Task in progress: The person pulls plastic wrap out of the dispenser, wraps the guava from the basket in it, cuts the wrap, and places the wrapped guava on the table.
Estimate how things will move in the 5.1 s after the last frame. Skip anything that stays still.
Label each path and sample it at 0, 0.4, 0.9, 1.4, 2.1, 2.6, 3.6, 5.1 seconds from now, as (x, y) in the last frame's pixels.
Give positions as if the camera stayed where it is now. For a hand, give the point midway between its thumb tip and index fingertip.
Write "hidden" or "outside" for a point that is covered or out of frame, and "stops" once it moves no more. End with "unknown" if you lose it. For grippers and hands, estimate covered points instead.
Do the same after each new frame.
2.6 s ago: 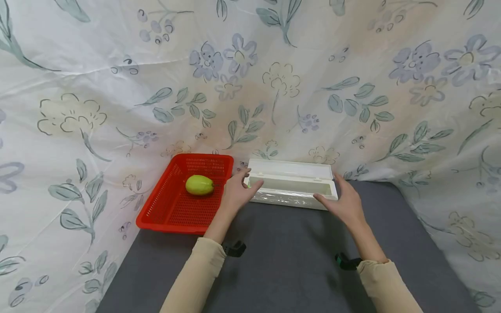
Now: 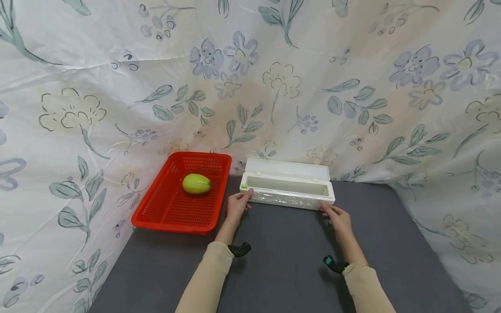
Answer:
clear plastic wrap: (287, 200) (287, 199) (287, 196) (287, 194) (288, 192) (288, 191) (290, 183) (291, 174)
left hand: (254, 193) (254, 192) (254, 193) (254, 192) (254, 189) (255, 186) (256, 178) (255, 165)
right hand: (325, 205) (324, 204) (325, 206) (327, 203) (328, 199) (328, 196) (332, 185) (336, 169)

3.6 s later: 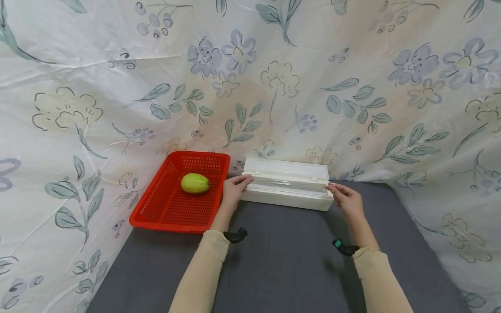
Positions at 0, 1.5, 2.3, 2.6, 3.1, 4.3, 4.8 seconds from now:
clear plastic wrap: (288, 183) (289, 174) (289, 171) (289, 171) (290, 169) (291, 165) (291, 165)
left hand: (254, 177) (253, 165) (252, 160) (252, 159) (252, 155) (253, 148) (252, 145)
right hand: (331, 185) (335, 169) (336, 165) (337, 163) (337, 159) (342, 151) (342, 149)

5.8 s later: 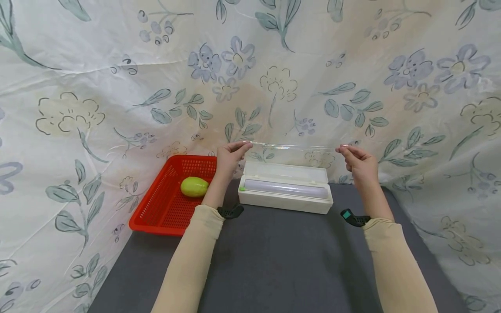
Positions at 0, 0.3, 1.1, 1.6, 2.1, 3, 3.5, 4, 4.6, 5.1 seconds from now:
clear plastic wrap: (290, 163) (290, 164) (289, 170) (288, 176) (289, 184) (289, 197) (289, 211) (287, 219) (284, 225) (284, 227)
left hand: (251, 143) (251, 143) (250, 159) (249, 167) (249, 177) (247, 202) (246, 222) (245, 237) (244, 246) (245, 247)
right hand: (343, 147) (342, 148) (342, 163) (341, 170) (342, 180) (344, 208) (342, 227) (335, 246) (328, 256) (328, 252)

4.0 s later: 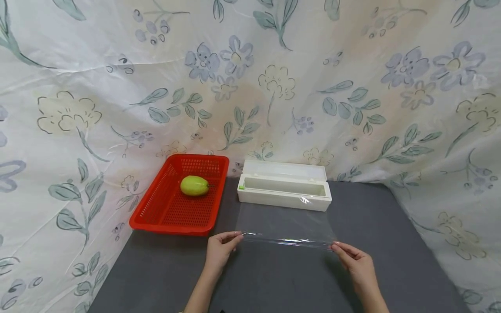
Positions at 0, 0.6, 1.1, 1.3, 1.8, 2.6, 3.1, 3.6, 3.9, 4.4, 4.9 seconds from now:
left hand: (244, 236) (243, 245) (244, 246) (243, 246) (243, 244) (241, 242) (245, 235) (245, 225) (240, 217) (228, 209) (217, 200)
right hand: (333, 245) (326, 255) (326, 251) (325, 248) (322, 253) stops

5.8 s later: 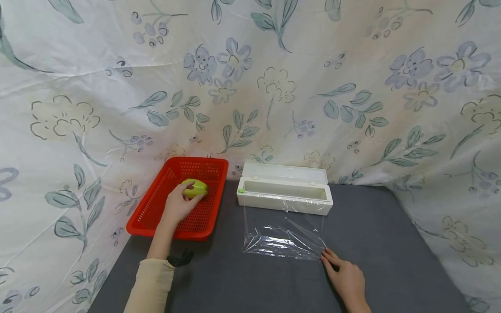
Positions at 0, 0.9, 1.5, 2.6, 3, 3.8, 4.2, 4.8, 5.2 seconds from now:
left hand: (199, 189) (191, 183) (190, 181) (191, 187) (192, 188) stops

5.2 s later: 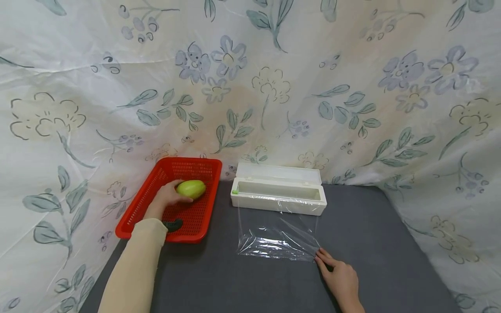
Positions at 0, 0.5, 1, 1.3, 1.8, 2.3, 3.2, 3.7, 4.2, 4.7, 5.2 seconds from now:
green guava: (191, 189) (191, 190) (192, 186) (191, 185) (189, 184) (189, 188) (193, 196) (199, 202) (208, 208) (222, 214) (231, 219)
left hand: (189, 190) (190, 192) (191, 188) (190, 186) (188, 184) (187, 188) (191, 196) (197, 202) (206, 210) (220, 216) (230, 220)

